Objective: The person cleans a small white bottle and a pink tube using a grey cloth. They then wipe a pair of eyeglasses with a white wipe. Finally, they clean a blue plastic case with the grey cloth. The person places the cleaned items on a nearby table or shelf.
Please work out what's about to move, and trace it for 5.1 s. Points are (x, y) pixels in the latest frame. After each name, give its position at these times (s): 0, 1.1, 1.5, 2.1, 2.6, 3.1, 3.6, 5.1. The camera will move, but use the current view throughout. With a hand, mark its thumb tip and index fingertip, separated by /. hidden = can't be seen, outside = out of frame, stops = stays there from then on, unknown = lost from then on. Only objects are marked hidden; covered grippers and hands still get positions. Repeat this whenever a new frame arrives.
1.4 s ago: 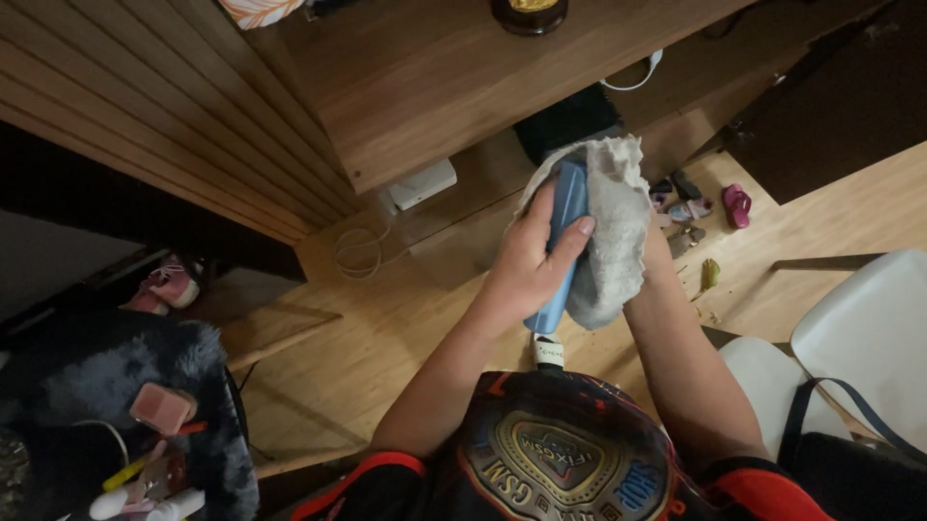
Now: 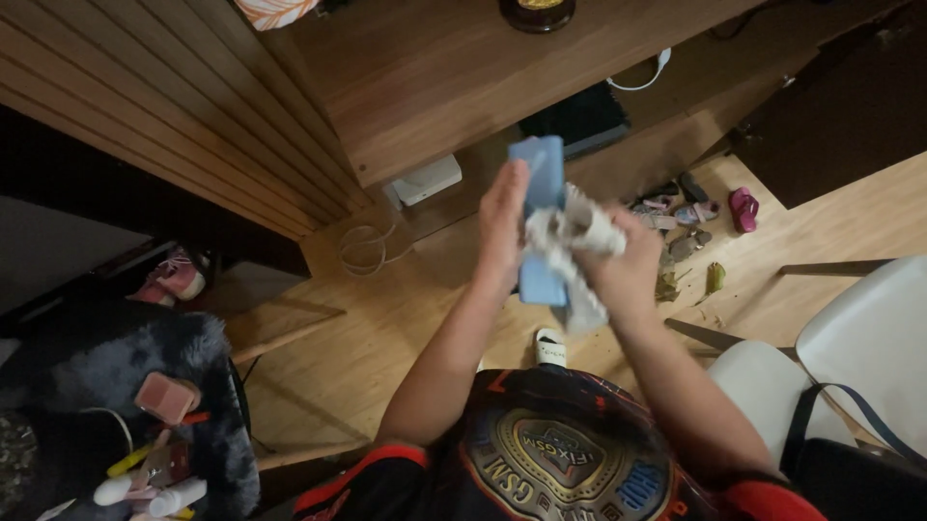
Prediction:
blue plastic case: (542, 217) (502, 193) (494, 198) (513, 280) (467, 309) (336, 337) (243, 416) (212, 516)
grey cloth: (577, 252) (555, 261) (589, 250) (501, 229) (436, 261) (394, 319) (309, 390) (321, 479)
left hand: (533, 154)/(528, 143) (485, 147)/(430, 169) (459, 164)/(425, 156) (517, 226)/(517, 215) (446, 256)/(463, 265) (284, 338)/(298, 319) (183, 462)/(208, 428) (221, 513)/outside
right hand: (558, 247)/(582, 230) (528, 245)/(559, 239) (589, 226)/(600, 223) (500, 232)/(489, 197) (417, 242)/(436, 244) (361, 311)/(351, 294) (310, 395)/(299, 377) (300, 480)/(304, 472)

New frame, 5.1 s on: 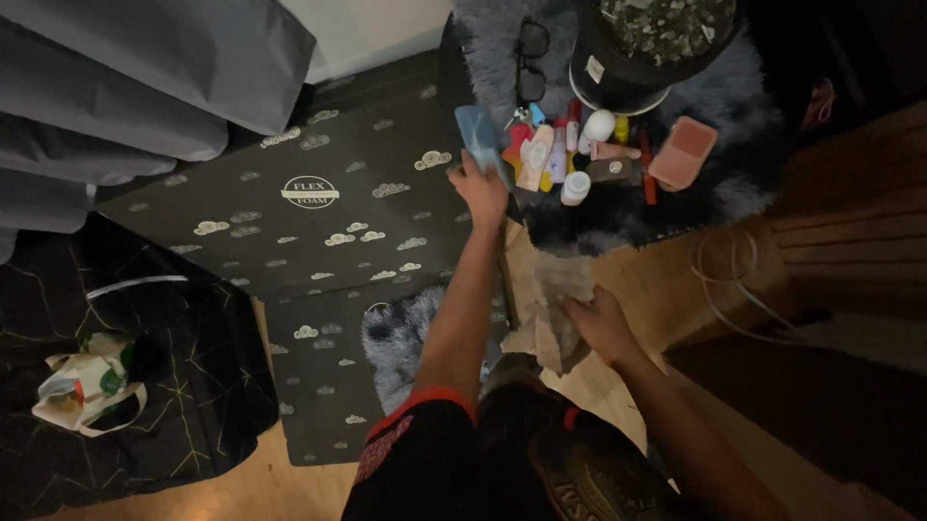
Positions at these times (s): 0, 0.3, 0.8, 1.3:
blue plastic case: (482, 148) (473, 139) (462, 148) (462, 148)
grey cloth: (553, 310) (566, 308) (621, 291) (731, 382)
left hand: (491, 164)/(464, 148) (477, 154)/(456, 149) (563, 214)/(563, 212) (759, 355)/(752, 348)
right hand: (559, 292)/(556, 285) (572, 294)/(592, 300) (635, 273)/(667, 285) (768, 375)/(752, 386)

